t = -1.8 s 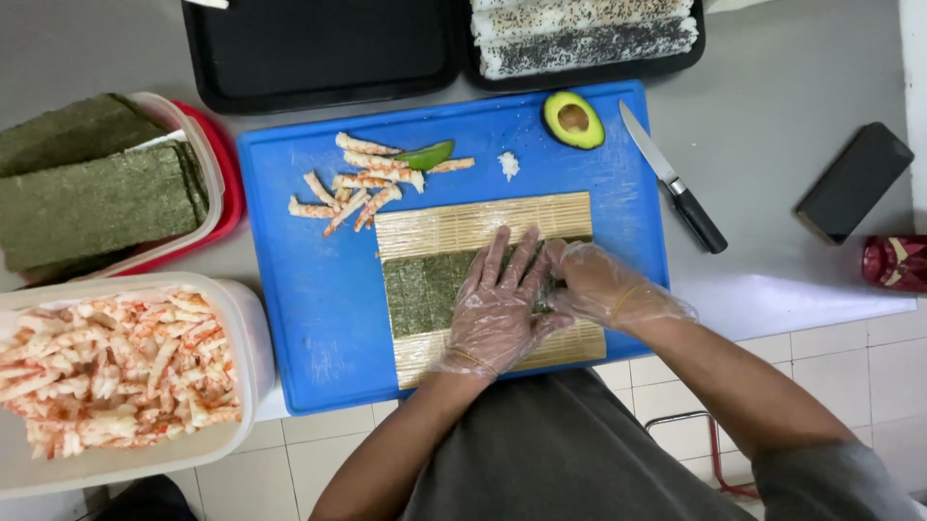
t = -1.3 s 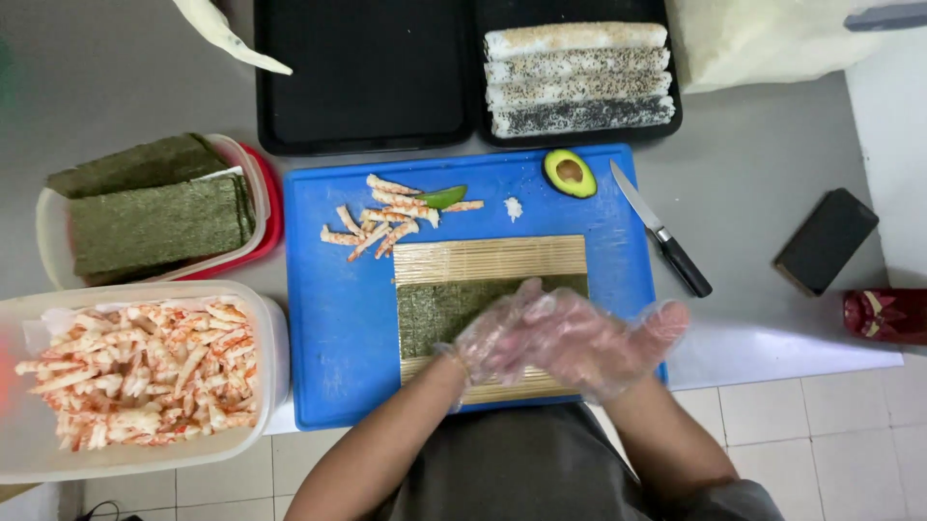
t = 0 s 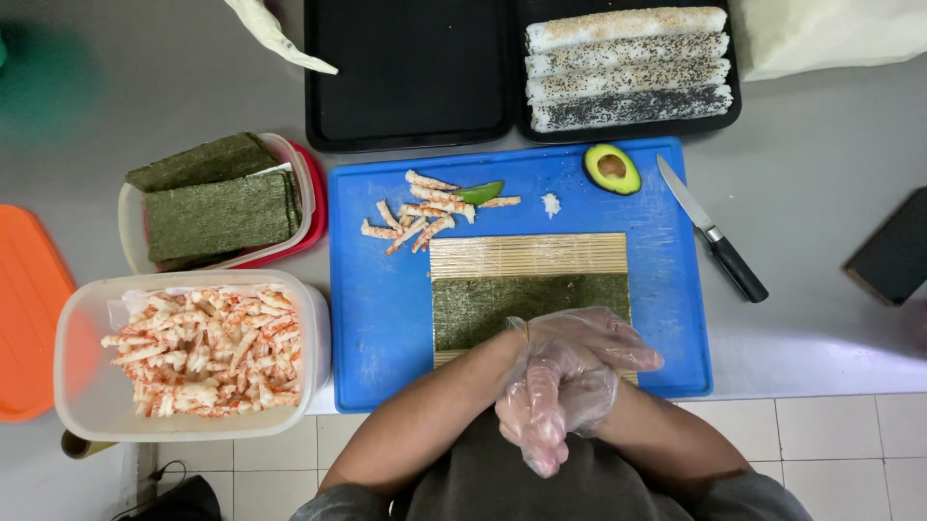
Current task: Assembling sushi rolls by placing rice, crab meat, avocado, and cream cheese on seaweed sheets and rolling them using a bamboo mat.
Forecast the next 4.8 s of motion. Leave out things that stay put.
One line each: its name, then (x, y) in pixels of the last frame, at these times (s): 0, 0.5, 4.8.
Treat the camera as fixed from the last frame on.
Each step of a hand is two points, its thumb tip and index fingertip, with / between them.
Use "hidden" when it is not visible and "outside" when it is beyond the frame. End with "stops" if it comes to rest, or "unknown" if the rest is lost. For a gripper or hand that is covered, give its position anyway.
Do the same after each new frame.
left hand: (561, 354)/(643, 359) (541, 328)/(587, 282) unknown
right hand: (598, 376)/(542, 386) (598, 323)/(529, 337) outside

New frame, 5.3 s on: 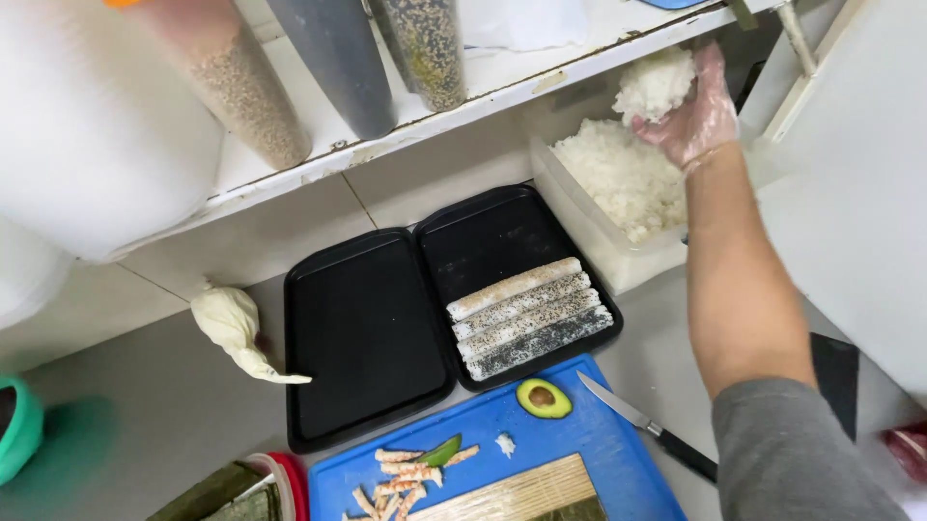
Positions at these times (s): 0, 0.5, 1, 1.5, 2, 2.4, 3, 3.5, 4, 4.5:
handful of sushi rice: (655, 84) (623, 155) (512, 489) outside outside outside outside outside outside outside
right hand: (714, 40)/(700, 57) (673, 131)/(660, 133) (522, 502)/(481, 465) outside outside outside outside outside outside outside

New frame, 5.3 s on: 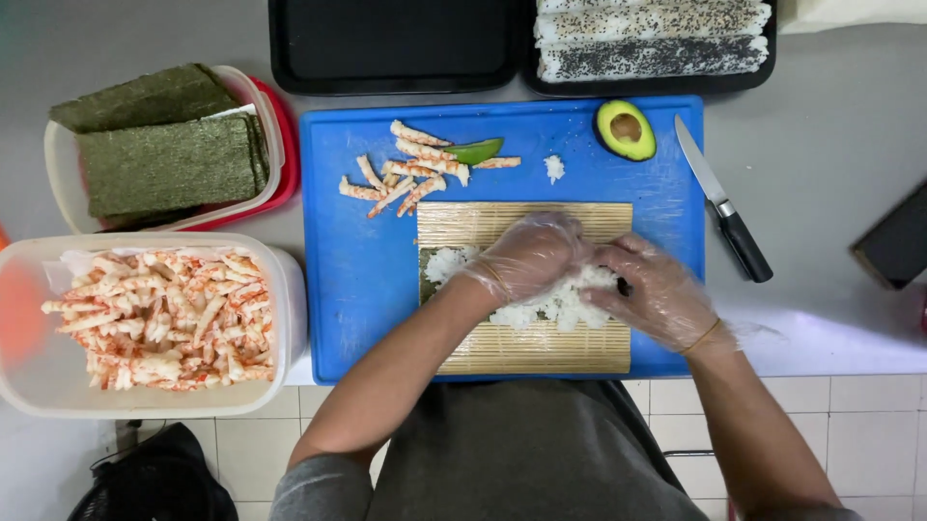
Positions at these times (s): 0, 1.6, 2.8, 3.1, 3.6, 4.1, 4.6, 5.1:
handful of sushi rice: (536, 295) (514, 287) (521, 287) (516, 304) (523, 280) (524, 282) (523, 286) (507, 285)
left hand: (577, 257)/(587, 258) (507, 350)/(508, 337) (386, 322)/(402, 239) (440, 303)/(433, 232) (522, 342)/(510, 295) (572, 345)/(576, 319) (589, 349)/(599, 321) (601, 333)/(615, 278)
right hand: (584, 297)/(586, 263) (554, 284)/(565, 276) (462, 339)/(440, 294) (460, 319)/(434, 274) (548, 339)/(530, 310) (634, 323)/(594, 297) (632, 341)/(614, 338) (612, 295)/(616, 274)

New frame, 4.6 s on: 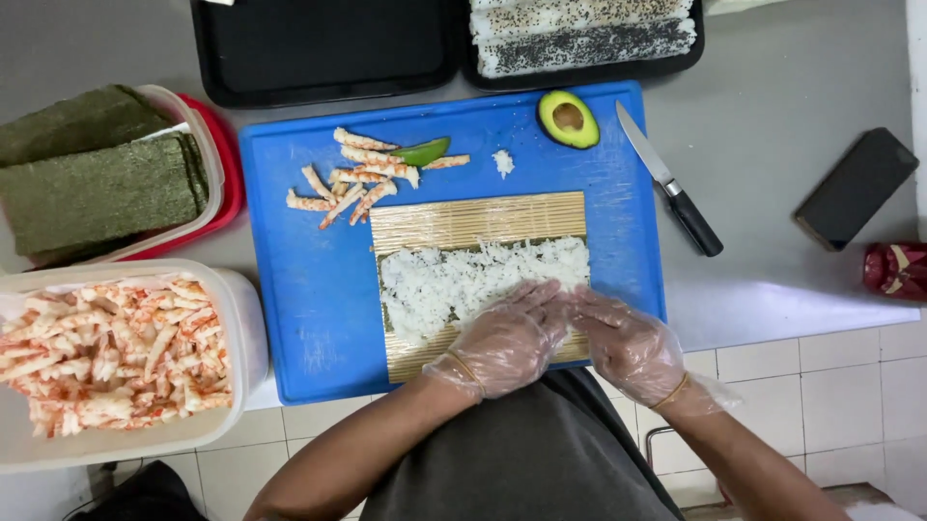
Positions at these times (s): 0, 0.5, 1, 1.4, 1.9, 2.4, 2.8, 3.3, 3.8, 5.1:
left hand: (553, 338)/(562, 309) (563, 320)/(573, 265) (478, 315)/(470, 251) (464, 366)/(443, 288) (466, 360)/(458, 296) (480, 362)/(479, 306) (500, 356)/(509, 331) (443, 322)/(393, 262) (427, 313)/(385, 259) (470, 348)/(464, 330)
right hand: (593, 325)/(576, 324) (572, 283)/(573, 261) (578, 275)/(577, 261) (491, 320)/(485, 303) (498, 339)/(491, 321) (522, 332)/(513, 325) (536, 305)/(527, 288) (576, 245)/(570, 230) outside (460, 270)/(460, 267)

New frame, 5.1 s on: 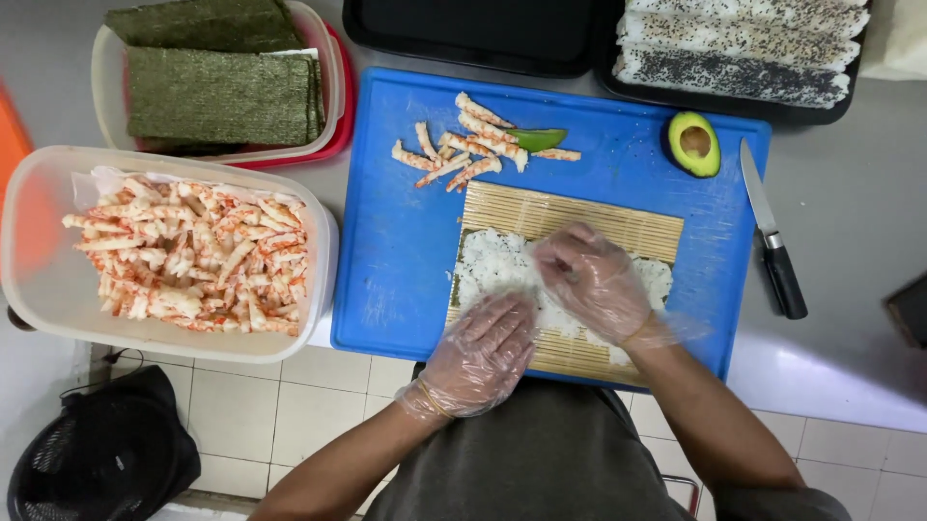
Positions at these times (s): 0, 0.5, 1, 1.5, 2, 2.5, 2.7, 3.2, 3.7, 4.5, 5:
bamboo sushi mat: (562, 284) (562, 284) (562, 284) (562, 284) (562, 284) (557, 289) (555, 300) stops
handful of sushi rice: (547, 287) (561, 289) (569, 287) (564, 287) (572, 285) (562, 278) (536, 286) (578, 314) stops
left hand: (535, 344)/(533, 325) (538, 294)/(507, 223) (450, 245)/(458, 204) (442, 288)/(464, 215) (509, 282)/(500, 218) (581, 351)/(585, 308) (581, 352)/(582, 308) (578, 260)/(573, 192) (571, 308)/(572, 227) (575, 364)/(603, 282) (593, 396)/(624, 335)
right hand: (537, 265)/(539, 263) (588, 310)/(583, 292) (503, 345)/(497, 301) (478, 339)/(479, 276) (517, 328)/(528, 266) (582, 228)/(585, 225) (581, 270)/(584, 272) (602, 317)/(571, 282) (619, 372)/(655, 354) (618, 359)/(624, 348) (669, 330)/(660, 317)

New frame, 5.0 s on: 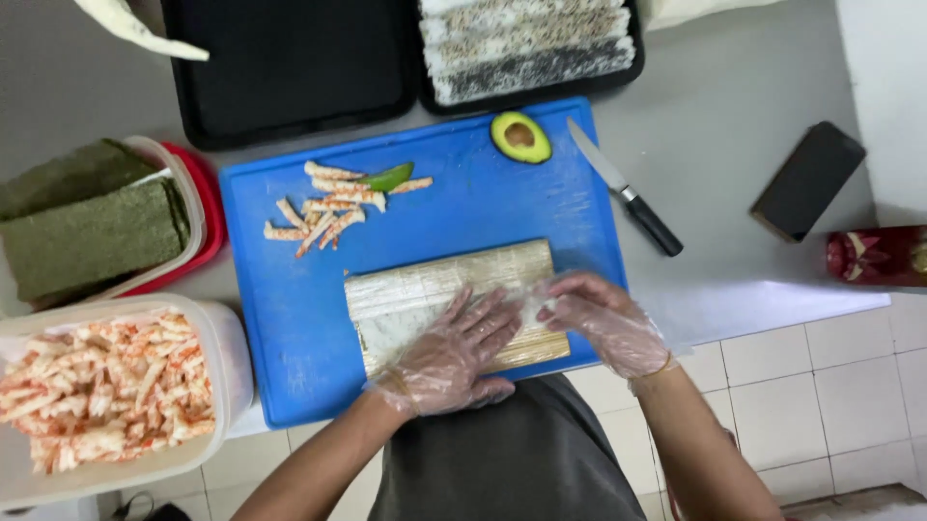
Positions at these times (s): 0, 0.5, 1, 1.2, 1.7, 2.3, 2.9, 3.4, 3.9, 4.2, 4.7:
bamboo sushi mat: (456, 310) (456, 312) (456, 295) (462, 286) (456, 304) (454, 305) (453, 315) (460, 313) (442, 324) (454, 317) (454, 317)
handful of sushi rice: (442, 321) (442, 321) (442, 321) (442, 321) (442, 321) (442, 321) (442, 321) (442, 321) (442, 321) (460, 314) (460, 320)
left hand: (513, 386)/(523, 321) (450, 388)/(466, 366) (454, 344)/(444, 306) (449, 305)/(448, 277) (452, 277)/(421, 232) (489, 311)/(453, 244) (408, 270)/(427, 242) (359, 310)/(352, 326) (357, 316)/(354, 267) (414, 309)/(399, 275) (388, 344)/(395, 330)
right hand: (555, 303)/(548, 293) (584, 232)/(573, 209) (512, 324)/(507, 318) (513, 299)/(505, 290) (445, 302)/(463, 259) (467, 312)/(466, 251) (553, 253)/(534, 226) (548, 325)/(562, 300) (516, 305)/(523, 256) (499, 307)/(510, 256) (527, 314)/(520, 290)

